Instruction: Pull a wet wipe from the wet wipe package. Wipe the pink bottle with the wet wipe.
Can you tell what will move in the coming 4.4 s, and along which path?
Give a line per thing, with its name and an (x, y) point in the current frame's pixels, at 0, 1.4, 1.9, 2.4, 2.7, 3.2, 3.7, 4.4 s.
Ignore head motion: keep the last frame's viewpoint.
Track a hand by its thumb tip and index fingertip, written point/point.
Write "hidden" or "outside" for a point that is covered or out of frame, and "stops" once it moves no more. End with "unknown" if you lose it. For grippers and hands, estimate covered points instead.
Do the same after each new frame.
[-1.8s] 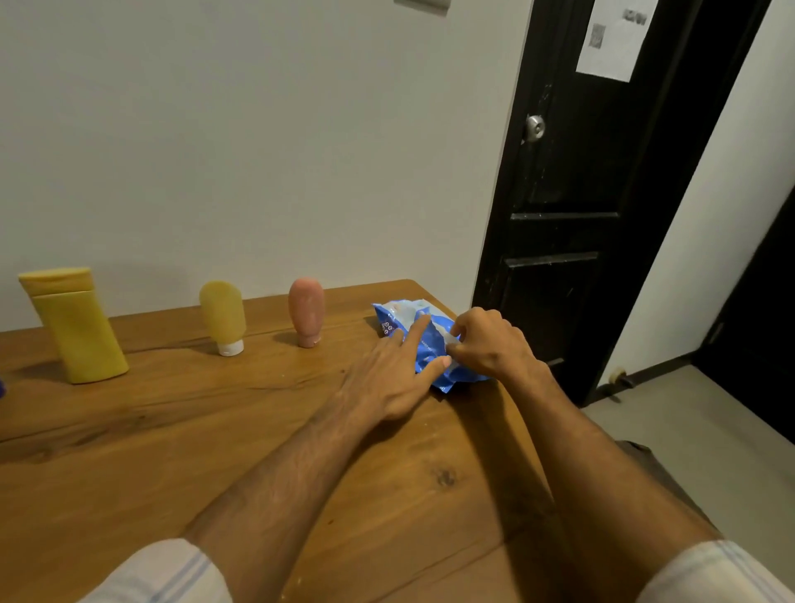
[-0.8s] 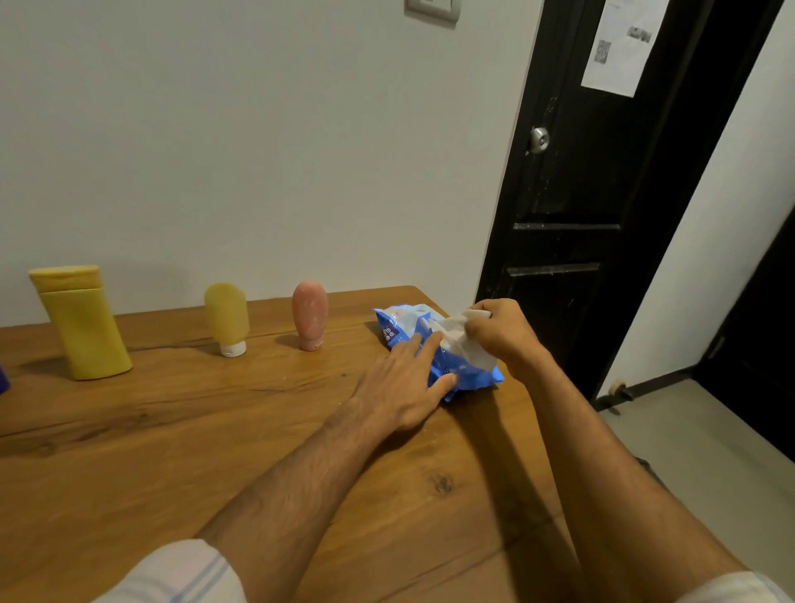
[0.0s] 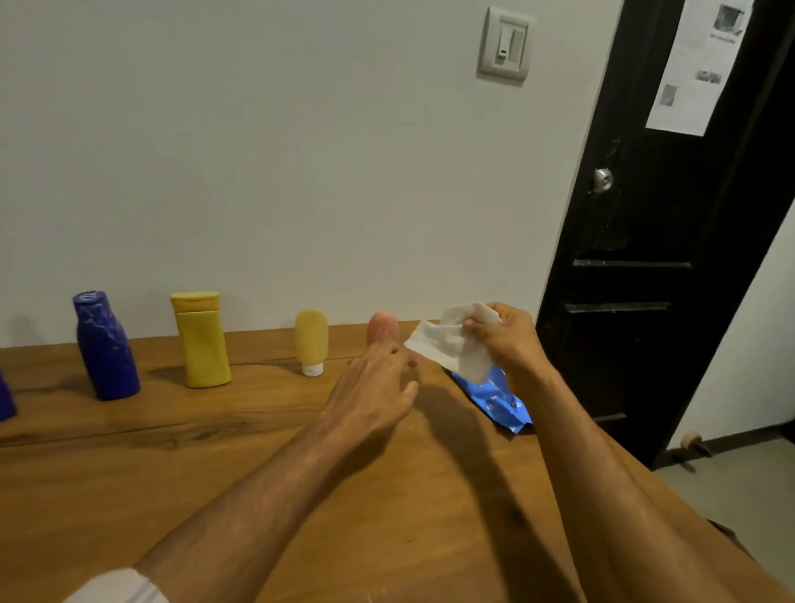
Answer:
white wet wipe: (455, 342) (444, 355) (417, 357) (331, 378) (273, 450) (249, 538) (268, 507) (240, 581)
pink bottle: (383, 336) (380, 339) (350, 341) (263, 385) (227, 433) (184, 487) (186, 503) (181, 515)
left hand: (417, 376)/(420, 354) (394, 366)/(372, 339) (372, 372)/(345, 338) (303, 417)/(268, 375) (265, 473)/(240, 416) (234, 540)/(197, 455) (228, 568)/(188, 447) outside/(187, 463)
right hand: (469, 321)/(466, 322) (451, 342)/(460, 335) (404, 351)/(420, 312) (325, 361)/(339, 335) (233, 459)/(253, 401) (223, 525)/(249, 470) (247, 515)/(269, 485) (208, 594)/(222, 514)

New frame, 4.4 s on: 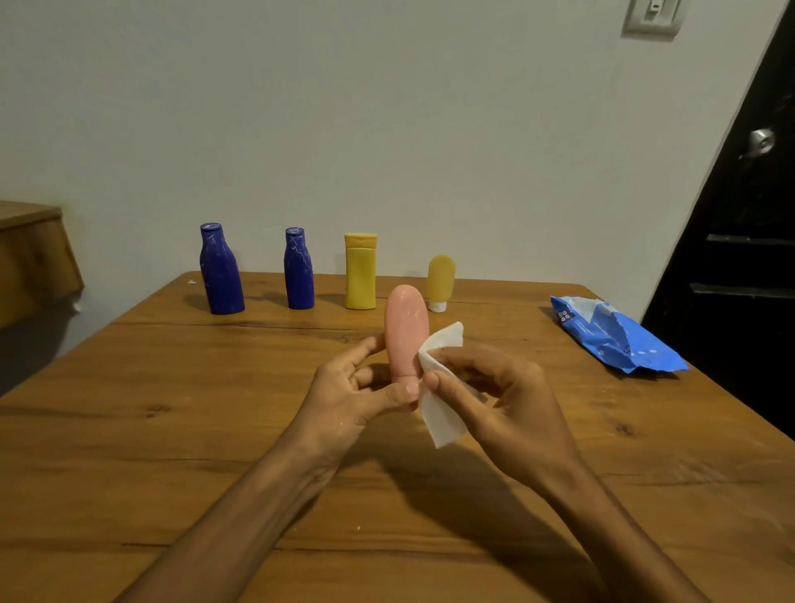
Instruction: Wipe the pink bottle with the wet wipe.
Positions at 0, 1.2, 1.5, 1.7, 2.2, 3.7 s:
white wet wipe: (442, 383) (433, 386) (432, 388) (429, 387) (433, 382) (433, 406)
left hand: (426, 394)/(389, 327) (410, 377)/(412, 344) (411, 380)/(408, 339) (421, 378)/(404, 335) (432, 392)/(418, 346) (412, 377)/(404, 337)
right hand: (428, 381)/(427, 347) (420, 373)/(415, 345) (416, 375)/(414, 344) (415, 375)/(410, 343) (417, 372)/(407, 342) (415, 392)/(409, 363)

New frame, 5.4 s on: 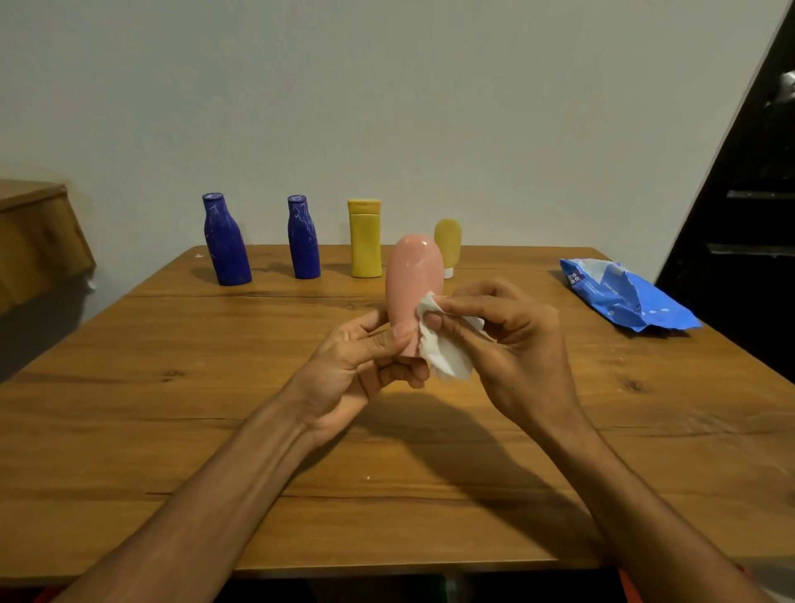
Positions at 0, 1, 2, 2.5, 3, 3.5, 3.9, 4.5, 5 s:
white wet wipe: (446, 339) (460, 320) (454, 331) (480, 309) (458, 319) (465, 315) (459, 321) (470, 319) (495, 302)
pink bottle: (414, 293) (422, 303) (426, 307) (438, 325) (433, 337) (442, 347) (439, 337) (433, 320) (450, 336)
left hand: (416, 329)/(431, 316) (425, 342)/(434, 317) (433, 343)/(434, 319) (437, 368)/(443, 329) (440, 372)/(443, 326) (449, 376)/(454, 330) (443, 372)/(444, 331) (439, 357)/(441, 329) (454, 372)/(452, 343)
right hand: (435, 317)/(433, 291) (453, 296)/(454, 275) (445, 310)/(446, 285) (478, 282)/(483, 260) (457, 303)/(455, 272) (469, 295)/(465, 272) (459, 301)/(455, 278) (465, 296)/(461, 273) (488, 274)/(485, 254)

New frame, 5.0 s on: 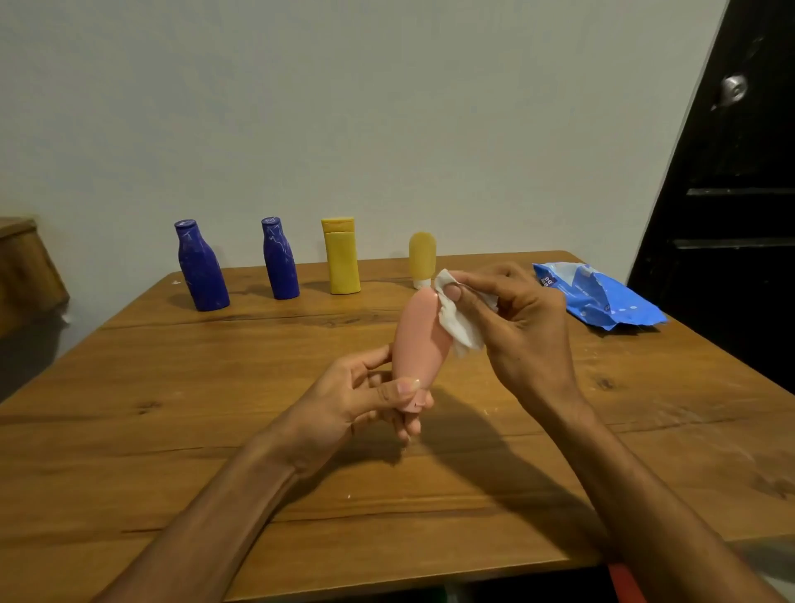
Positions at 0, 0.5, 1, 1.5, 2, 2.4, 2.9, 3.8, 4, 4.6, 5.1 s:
white wet wipe: (461, 312) (425, 345) (417, 341) (425, 338) (434, 330) (433, 330) (437, 330) (426, 340) (418, 359) (432, 346) (413, 365)
pink bottle: (421, 348) (411, 353) (408, 346) (403, 326) (398, 324) (393, 319) (400, 327) (400, 323) (390, 315) (375, 304) (374, 302)
left hand: (425, 384)/(425, 354) (422, 389)/(419, 342) (418, 382)/(418, 341) (407, 365)/(408, 328) (407, 358)/(414, 332) (398, 341)/(414, 331) (408, 355)/(411, 332) (404, 357)/(404, 326) (392, 347)/(404, 326) (374, 330)/(394, 315) (375, 336)/(393, 314)
right hand: (452, 286)/(449, 266) (422, 320)/(411, 298) (415, 332)/(408, 308) (423, 324)/(415, 293) (426, 313)/(425, 286) (423, 316)/(421, 290) (431, 311)/(427, 287) (420, 324)/(413, 300) (406, 338)/(399, 315) (424, 322)/(419, 303) (401, 342)/(397, 321)

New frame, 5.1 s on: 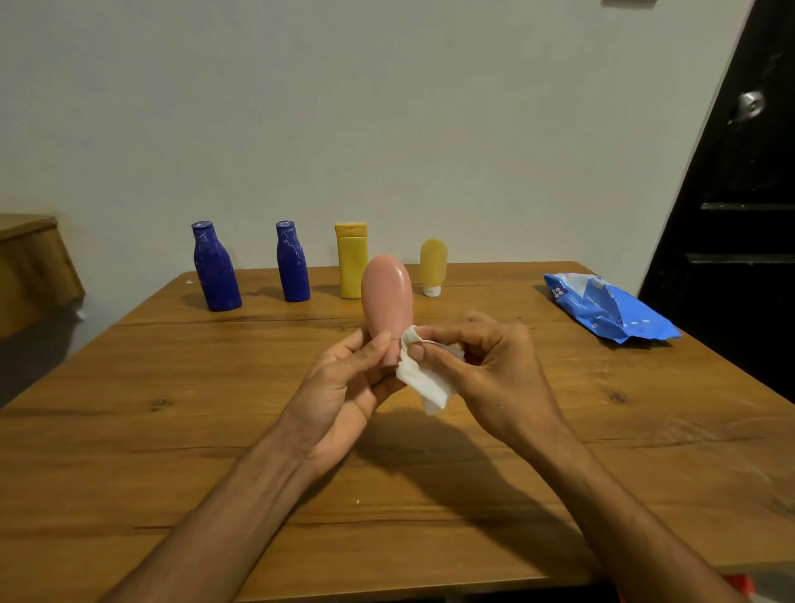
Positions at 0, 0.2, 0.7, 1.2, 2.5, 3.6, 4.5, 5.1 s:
pink bottle: (388, 308) (391, 305) (391, 307) (395, 304) (386, 305) (398, 307) (412, 332) (419, 346)
left hand: (389, 342)/(406, 321) (385, 339)/(390, 310) (390, 341)/(394, 308) (400, 346)/(402, 314) (393, 332)/(410, 319) (408, 339)/(410, 325) (427, 379)/(418, 337) (427, 388)/(425, 345)

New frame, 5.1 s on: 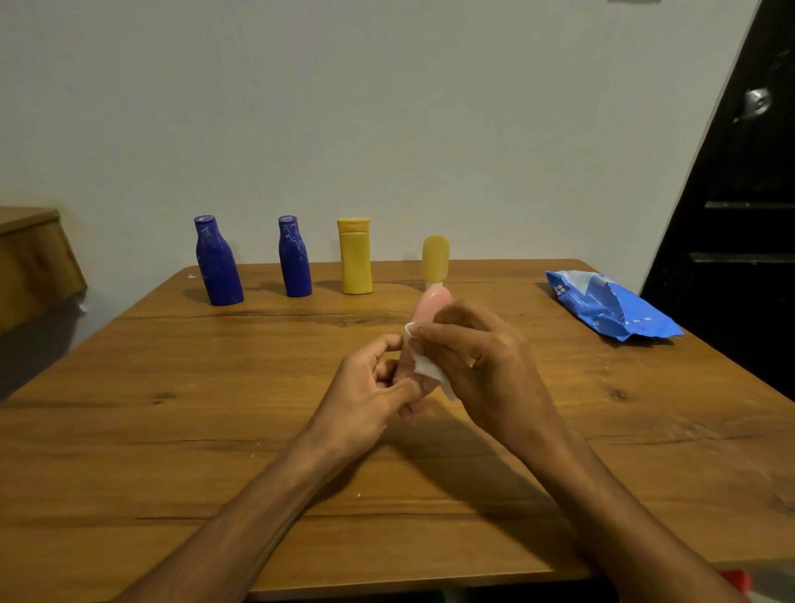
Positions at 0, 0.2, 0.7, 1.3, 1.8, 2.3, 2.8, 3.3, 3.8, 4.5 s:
white wet wipe: (427, 361) (412, 374) (431, 357) (463, 328) (453, 332) (432, 361) (428, 363) (430, 359) (433, 366) (439, 367)
pink bottle: (421, 341) (416, 336) (423, 342) (429, 346) (421, 340) (408, 321) (402, 317) (413, 327) stops
left hand: (428, 383)/(427, 340) (417, 382)/(418, 342) (432, 389)/(429, 343) (435, 393)/(422, 340) (430, 380)/(432, 339) (410, 354)/(423, 335) (400, 342)/(420, 332) (419, 369)/(417, 339) (429, 378)/(421, 348) (427, 375)/(424, 347)
right hand: (420, 346)/(408, 325) (405, 374)/(389, 351) (427, 343)/(416, 316) (462, 306)/(457, 280) (448, 315)/(444, 286) (421, 346)/(412, 318) (420, 345)/(411, 324) (423, 345)/(412, 322) (419, 352)/(407, 333) (427, 350)/(417, 332)

